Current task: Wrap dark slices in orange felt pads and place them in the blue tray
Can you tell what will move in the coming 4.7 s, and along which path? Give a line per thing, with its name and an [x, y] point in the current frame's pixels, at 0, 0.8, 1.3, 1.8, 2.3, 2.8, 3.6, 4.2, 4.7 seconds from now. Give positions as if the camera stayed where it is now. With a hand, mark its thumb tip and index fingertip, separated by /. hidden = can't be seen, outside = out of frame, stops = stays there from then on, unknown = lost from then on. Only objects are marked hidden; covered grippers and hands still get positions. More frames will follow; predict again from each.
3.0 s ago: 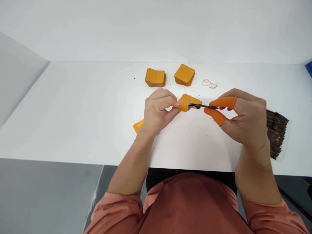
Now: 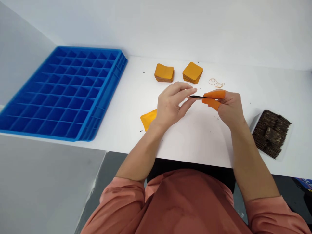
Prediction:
orange pouch: [197, 98] [201, 102] [94, 85] [69, 97] [56, 91] [75, 86] [104, 100] stops
blue compartment tray: [66, 92] [66, 92] [66, 92] [66, 92] [66, 92] [66, 92] [63, 91] [87, 100] [89, 100]
left hand: [195, 98]/[197, 95] [194, 100]/[194, 103] [86, 88]/[93, 88] [64, 96]/[71, 94] [55, 92]/[57, 90] [71, 88]/[72, 86] [96, 125]/[98, 118] [123, 137]/[122, 126] [166, 139]/[160, 133]
right hand: [202, 100]/[202, 96] [198, 106]/[198, 103] [201, 105]/[202, 102] [201, 104]/[204, 100] [202, 105]/[204, 101] [202, 106]/[204, 102] [194, 112]/[196, 108] [233, 181]/[233, 174] [280, 141]/[275, 137]

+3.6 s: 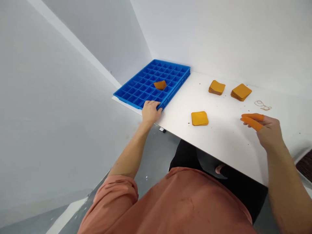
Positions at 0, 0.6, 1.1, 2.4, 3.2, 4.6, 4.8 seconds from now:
blue compartment tray: [153, 84] [163, 92] stops
thin stack of orange pouches: [199, 118] [199, 118] [199, 118] [202, 117] [200, 117] [215, 124] [210, 123]
dark slice: hidden hidden outside outside outside [276, 176] [276, 176]
left hand: [161, 109]/[162, 105] [177, 122]/[176, 115] [209, 133]/[204, 128] [204, 122]/[198, 119] [201, 121]/[199, 111] [215, 123]/[208, 120] [213, 118]/[209, 120]
right hand: [241, 119]/[242, 117] [268, 191]/[269, 185] outside outside outside [273, 179]/[278, 180] [270, 179]/[277, 179]

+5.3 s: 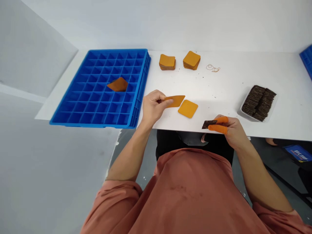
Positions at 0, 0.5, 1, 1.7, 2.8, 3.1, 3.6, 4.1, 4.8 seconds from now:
thin stack of orange pouches: [173, 101] [158, 102] stops
orange pouch: [188, 109] [180, 109] [180, 104] [185, 111] [184, 111] [186, 110] [188, 111] [186, 113] [178, 116]
dark slice: [209, 124] [210, 126] [214, 124] [195, 107] [191, 106] [191, 105] [190, 108] [186, 111] hidden
left hand: [171, 100]/[164, 105] [181, 114]/[182, 113] [177, 105]/[175, 109] [190, 114]/[176, 118] [188, 113]/[187, 114] [186, 113]/[186, 110] [183, 113]/[185, 106] [180, 112]/[182, 109] [177, 115]/[177, 116]
right hand: [208, 129]/[211, 127] [209, 130]/[213, 129] [212, 128]/[218, 127] [191, 110]/[195, 109] [190, 110]/[192, 103] [190, 111]/[193, 108] [189, 111]/[192, 111] [187, 114]/[187, 114] [186, 116]/[183, 117]

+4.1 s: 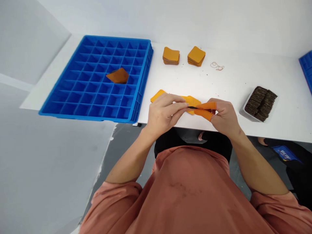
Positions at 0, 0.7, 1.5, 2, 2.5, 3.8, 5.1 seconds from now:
orange pouch: [193, 109] [185, 112] [121, 75] [121, 75] [125, 77] stops
orange pouch: [186, 99] [186, 99] [186, 99] [186, 99] [186, 99] [187, 100] [184, 109]
left hand: [186, 108]/[187, 105] [183, 111]/[182, 112] [115, 72]/[115, 73] [114, 73]/[116, 74] [136, 85]/[131, 69] [183, 103]/[179, 105] [181, 110]/[180, 112]
right hand: [194, 110]/[193, 110] [192, 113]/[189, 114] [209, 111]/[210, 108] [209, 111]/[209, 110] [208, 111]/[208, 110] [266, 114]/[264, 112] [259, 112]/[252, 109]

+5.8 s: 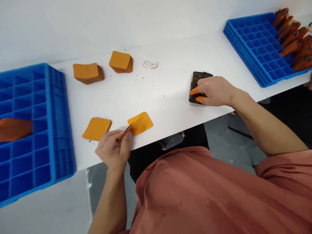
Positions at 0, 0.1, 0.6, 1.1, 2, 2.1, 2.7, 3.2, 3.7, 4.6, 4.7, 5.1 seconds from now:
orange pouch: [126, 131] [126, 131] [125, 131] [125, 132] [125, 132] [125, 132] [124, 135] [128, 135] [130, 135] stops
left hand: [127, 132]/[127, 135] [127, 132]/[126, 135] [127, 132]/[128, 135] [127, 132]/[127, 135] [127, 133]/[125, 136] [127, 133]/[126, 135] [127, 134]/[127, 135] [129, 135]/[130, 135] [129, 136]/[132, 137] stops
right hand: [199, 97]/[190, 97] [200, 97]/[192, 98] [199, 98]/[191, 96] [195, 98]/[191, 99] [204, 94]/[215, 99] [204, 94]/[215, 99] [200, 93]/[210, 95] [197, 89]/[211, 89] [200, 92]/[210, 89] [201, 91]/[209, 89] [201, 91]/[209, 89] [201, 88]/[210, 87]

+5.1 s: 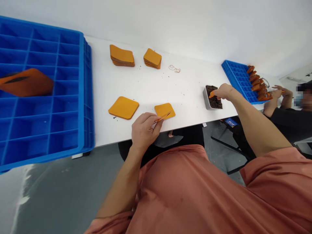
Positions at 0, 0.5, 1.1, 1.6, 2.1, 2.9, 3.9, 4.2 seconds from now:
orange pouch: [162, 118] [161, 118] [157, 116] [150, 115] [155, 116] [181, 85] [179, 81] [180, 83]
dark slice: hidden [221, 92] [213, 94] [217, 93] [218, 98] [204, 90] [195, 75] [188, 82]
left hand: [161, 118]/[161, 121] [161, 118]/[161, 121] [155, 118]/[155, 117] [151, 116]/[149, 115] [153, 120]/[152, 119] [182, 89]/[179, 93] [178, 84]/[170, 87] [179, 85]/[174, 88]
right hand: [210, 96]/[216, 97] [218, 91]/[223, 93] [215, 97]/[220, 96] [218, 93]/[223, 92] [214, 100]/[219, 100] [203, 94]/[205, 91] [195, 76]/[195, 77] [191, 82]/[191, 85]

